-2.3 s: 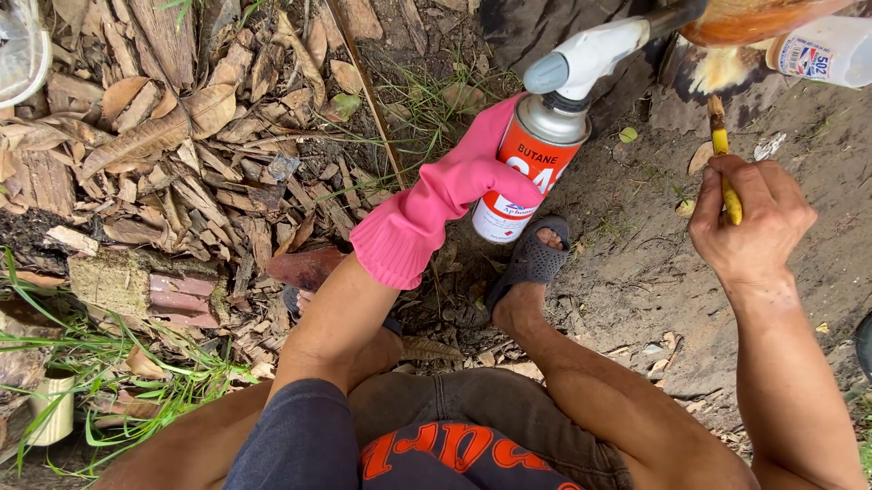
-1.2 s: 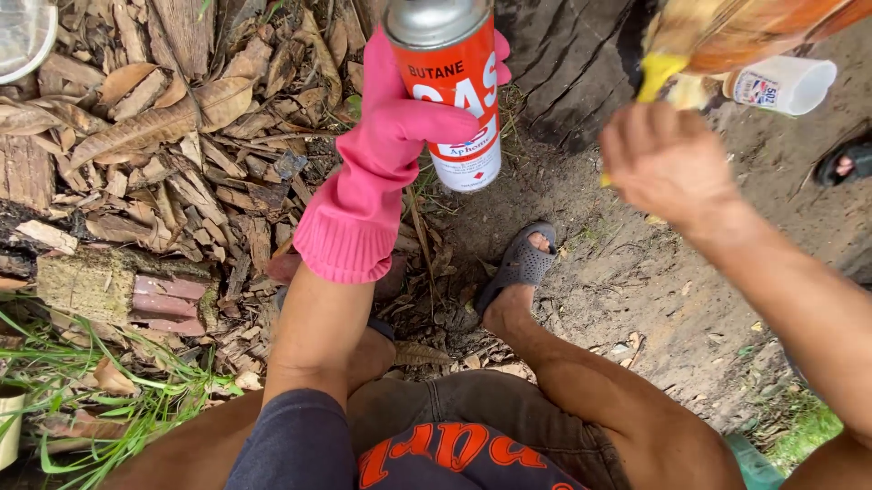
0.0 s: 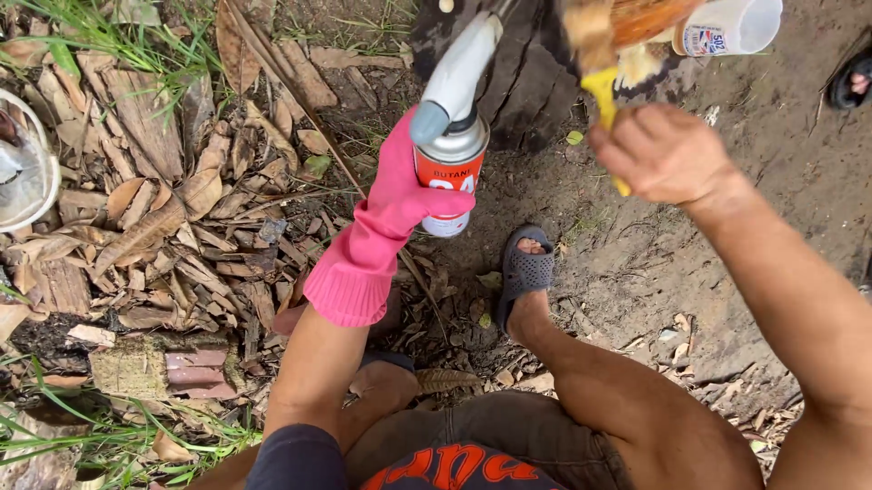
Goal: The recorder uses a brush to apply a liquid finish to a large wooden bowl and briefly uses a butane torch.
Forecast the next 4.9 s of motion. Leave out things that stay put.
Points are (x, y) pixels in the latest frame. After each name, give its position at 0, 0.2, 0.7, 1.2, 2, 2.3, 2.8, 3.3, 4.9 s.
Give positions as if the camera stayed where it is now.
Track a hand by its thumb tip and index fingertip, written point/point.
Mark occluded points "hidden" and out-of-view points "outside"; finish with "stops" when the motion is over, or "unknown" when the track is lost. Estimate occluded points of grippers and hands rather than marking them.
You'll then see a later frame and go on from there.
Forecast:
butane gas can with torch head: (451, 143) (470, 155) (500, 150) (569, 122) (384, 140) (364, 151) (375, 140) (396, 148) (303, 169)
yellow-handled paintbrush: (599, 90) (612, 101) (776, 13) (766, 1) outside outside outside outside (463, 14)
left hand: (466, 202)/(458, 115) (486, 213)/(465, 131) (511, 188)/(484, 120) (572, 168)/(552, 95) (443, 158)/(368, 113) (422, 167)/(340, 123) (432, 160)/(356, 111) (445, 179)/(375, 126) (358, 193)/(271, 146)
right hand: (616, 131)/(606, 117) (624, 130)/(619, 127) (782, 34)/(781, 29) (772, 10)/(768, 8) (543, 29)/(542, 28) outside (649, 6)/(643, 12) outside (485, 63)/(458, 38)

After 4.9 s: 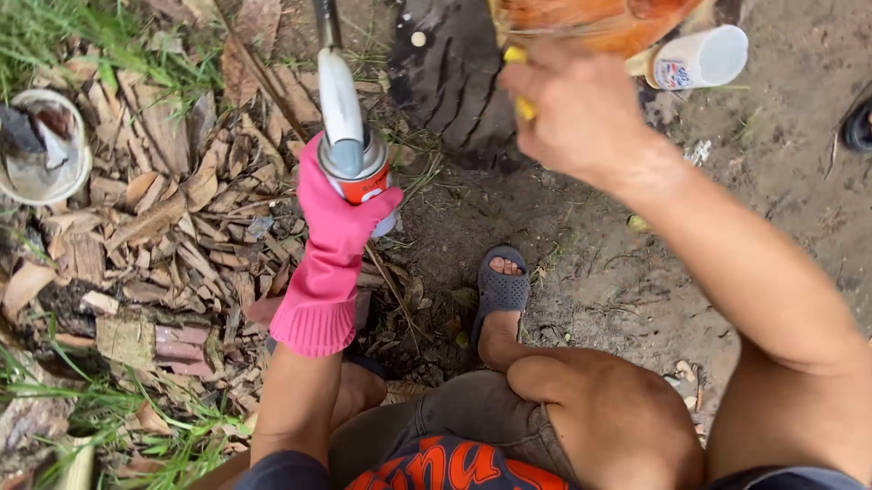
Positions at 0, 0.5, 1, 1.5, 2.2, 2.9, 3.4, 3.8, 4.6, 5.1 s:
butane gas can with torch head: (354, 159) (361, 130) (363, 142) (390, 144) (440, 147) (575, 163) (565, 165) (550, 162) (602, 169) (571, 169)
yellow-handled paintbrush: (516, 61) (532, 130) (579, 103) (647, 63) (614, 65) (761, 140) (759, 152) (756, 150) (763, 164) (770, 154)
left hand: (394, 190)/(334, 134) (406, 167)/(352, 100) (404, 178)/(350, 115) (423, 184)/(379, 115) (468, 185)/(432, 112) (568, 201)/(565, 131) (564, 203)/(558, 133) (556, 201)/(542, 131) (589, 206)/(590, 136) (565, 208)/(562, 138)
right hand: (527, 105)/(508, 80) (497, 170)/(509, 159) unknown

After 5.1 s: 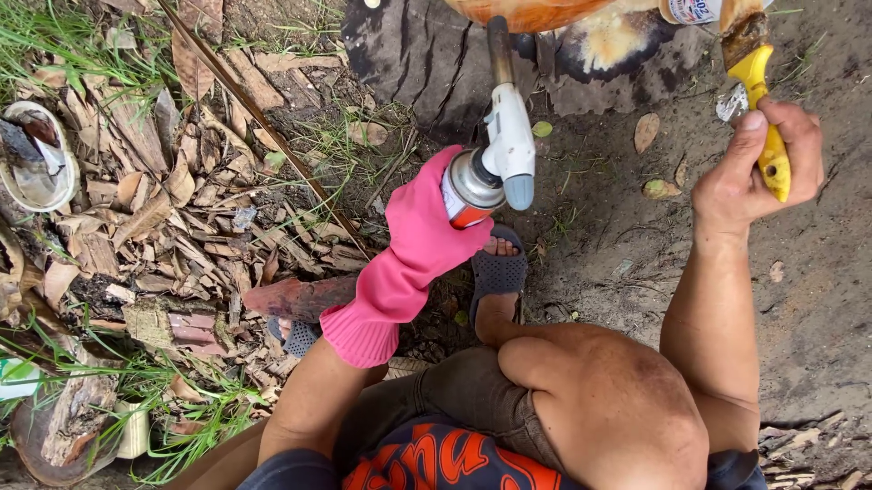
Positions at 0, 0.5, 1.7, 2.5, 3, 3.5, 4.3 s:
butane gas can with torch head: (481, 177) (240, 183) (223, 205) (241, 203) (416, 110) (506, 90) (437, 129)
yellow-handled paintbrush: (755, 87) (374, 87) (504, 49) outside outside outside outside
left hand: (488, 218)/(457, 148) (303, 198)/(222, 166) (278, 217)/(202, 192) (313, 223)/(218, 173) (454, 177)/(397, 66) (513, 174)/(481, 61) (454, 206)/(410, 97)
right hand: (749, 110)/(753, 106) (381, 120)/(379, 115) (532, 54)/(526, 61) unknown

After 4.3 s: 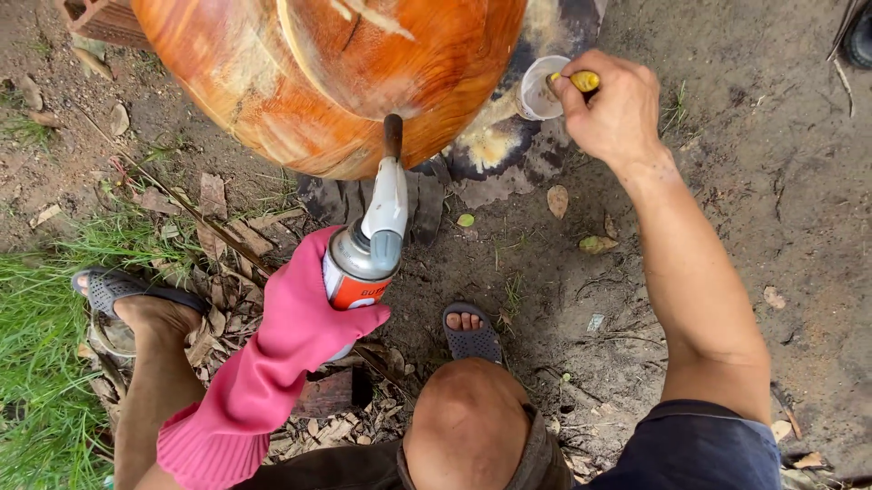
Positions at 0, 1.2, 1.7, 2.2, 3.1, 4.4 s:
butane gas can with torch head: (364, 259) (187, 275) (200, 270) (222, 267) (290, 284) (386, 237)
yellow-handled paintbrush: (575, 82) outside (537, 73) (475, 100) (454, 9) (650, 110)
left hand: (382, 312)/(343, 240) (251, 306)/(187, 242) (258, 306)/(190, 236) (273, 307)/(207, 236) (319, 328)/(281, 255) (397, 290)/(365, 212)
right hand: (566, 84)/(567, 80) outside (534, 97)/(533, 95) (488, 106)/(483, 106) (411, 1)/(407, 1) (656, 131)/(662, 123)

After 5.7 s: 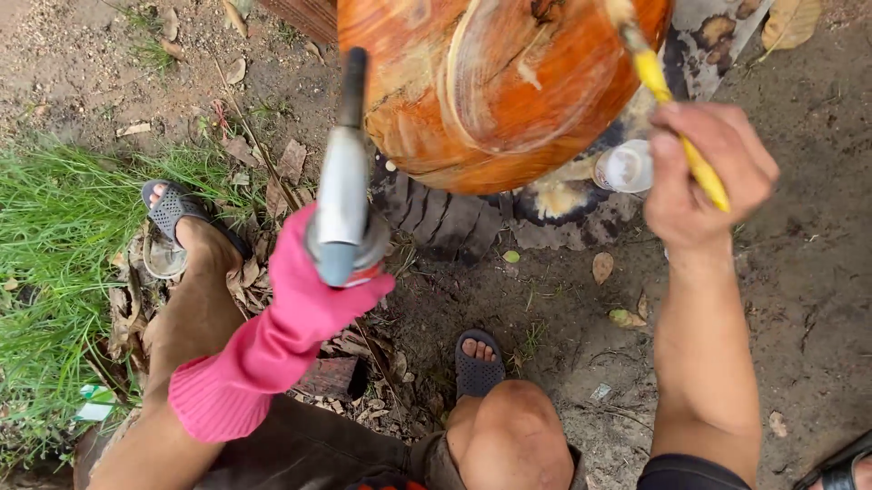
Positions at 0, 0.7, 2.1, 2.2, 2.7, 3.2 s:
butane gas can with torch head: (347, 238) (172, 208) (211, 205) (210, 200) (183, 176) (162, 134)
yellow-handled paintbrush: (661, 93) (473, 64) (462, 109) (476, 96) (432, 169) (404, 274)
left hand: (384, 289)/(363, 235) (239, 253)/(168, 193) (262, 254)/(191, 173) (263, 254)/(193, 174) (239, 232)/(168, 154) (209, 196)/(151, 88)
right hand: (662, 126)/(664, 108) (489, 75)/(483, 71) (503, 93)/(503, 98) (510, 83)/(512, 89) (453, 180)/(452, 177) (414, 315)/(400, 298)

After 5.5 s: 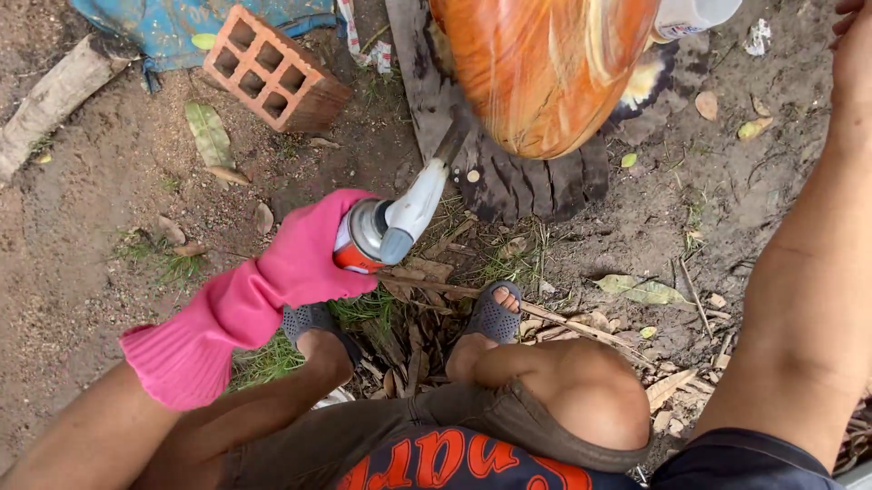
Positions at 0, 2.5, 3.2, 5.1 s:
butane gas can with torch head: (375, 231) (123, 244) (88, 163) hidden
left hand: (373, 288)/(376, 202) (161, 230)/(106, 236) (431, 184)/(467, 141) unknown
right hand: (871, 12)/(837, 29) (733, 131)/(740, 128) (747, 128)/(813, 97) (692, 134)/(752, 118)

